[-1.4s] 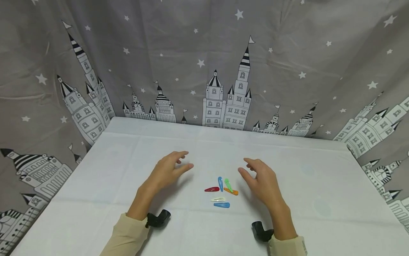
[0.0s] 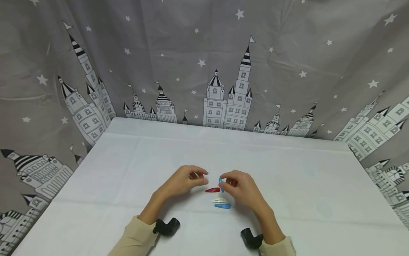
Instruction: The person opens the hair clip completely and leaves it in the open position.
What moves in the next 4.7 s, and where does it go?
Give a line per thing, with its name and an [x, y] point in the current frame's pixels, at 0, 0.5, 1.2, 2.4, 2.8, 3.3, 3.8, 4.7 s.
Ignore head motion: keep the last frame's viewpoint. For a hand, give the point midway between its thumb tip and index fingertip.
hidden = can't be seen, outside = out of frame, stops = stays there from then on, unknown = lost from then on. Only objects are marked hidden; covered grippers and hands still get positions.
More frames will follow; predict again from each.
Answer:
red hair clip: [213, 190] [213, 190] [214, 189] [214, 189] [214, 190] [213, 190] [213, 188] [215, 179]
left hand: [201, 178] [201, 182] [203, 186] [203, 187] [202, 190] [202, 190] [203, 189] [204, 180]
right hand: [212, 181] [210, 185] [209, 188] [210, 191] [209, 191] [209, 192] [209, 191] [209, 182]

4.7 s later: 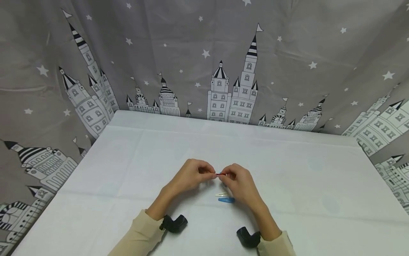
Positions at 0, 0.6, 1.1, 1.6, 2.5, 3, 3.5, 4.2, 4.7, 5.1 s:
red hair clip: [219, 174] [219, 173] [218, 173] [218, 172] [218, 173] [218, 173] [217, 175] [215, 178] [204, 178] [196, 178]
left hand: [208, 175] [209, 174] [208, 174] [208, 173] [208, 173] [208, 172] [207, 173] [205, 177] [193, 178] [186, 178]
right hand: [213, 177] [213, 174] [213, 175] [213, 174] [212, 175] [211, 175] [212, 177] [209, 180] [201, 179] [192, 178]

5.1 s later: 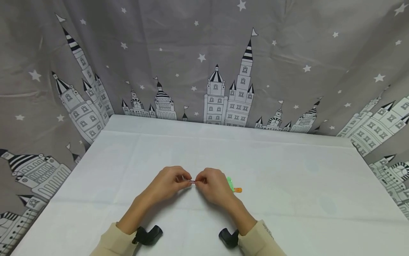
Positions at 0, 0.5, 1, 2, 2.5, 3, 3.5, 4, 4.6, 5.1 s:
red hair clip: [194, 182] [188, 182] [188, 185] [188, 185] [188, 185] stops
left hand: [184, 182] [178, 183] [176, 185] [177, 185] [178, 184] [179, 181] [188, 183] [205, 191] [209, 197] [209, 199]
right hand: [190, 183] [187, 182] [186, 186] [186, 186] [186, 186] [197, 185] [214, 190] [220, 193] [218, 197] [219, 198]

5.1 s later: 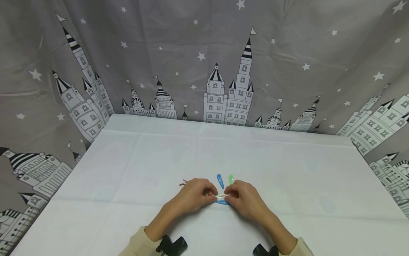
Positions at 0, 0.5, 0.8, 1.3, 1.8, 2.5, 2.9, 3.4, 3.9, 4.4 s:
white hair clip: [221, 196] [221, 197] [221, 197] [221, 197] [221, 196] [217, 184] [212, 179] [213, 180] stops
left hand: [209, 197] [208, 198] [208, 198] [208, 198] [210, 196] [208, 184] [203, 179] [204, 181] stops
right hand: [218, 196] [218, 197] [218, 197] [218, 199] [218, 198] [212, 185] [207, 181] [208, 181] [209, 184] [209, 184]

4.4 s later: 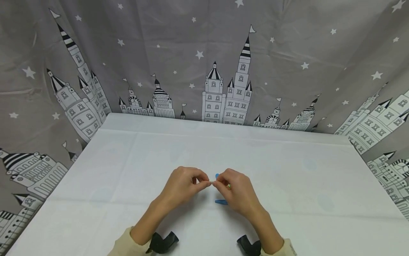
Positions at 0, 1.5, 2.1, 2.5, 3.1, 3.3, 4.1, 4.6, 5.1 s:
white hair clip: [212, 182] [210, 181] [210, 181] [210, 182] [204, 188] [200, 191] [186, 193] [182, 192] [182, 192]
left hand: [202, 183] [201, 181] [200, 183] [199, 183] [194, 188] [190, 190] [176, 193] [172, 191] [170, 191]
right hand: [208, 184] [206, 185] [208, 185] [208, 185] [203, 189] [198, 193] [187, 194] [183, 193] [183, 193]

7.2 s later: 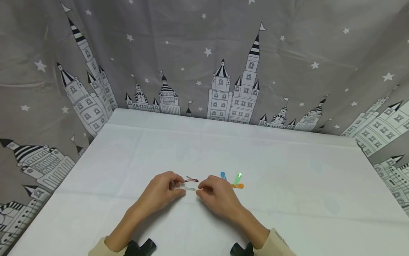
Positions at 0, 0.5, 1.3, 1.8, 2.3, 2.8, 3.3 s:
left hand: [177, 188] [196, 196] [213, 199] [214, 199] stops
right hand: [191, 192] [209, 195] [227, 196] [227, 199] [227, 201] stops

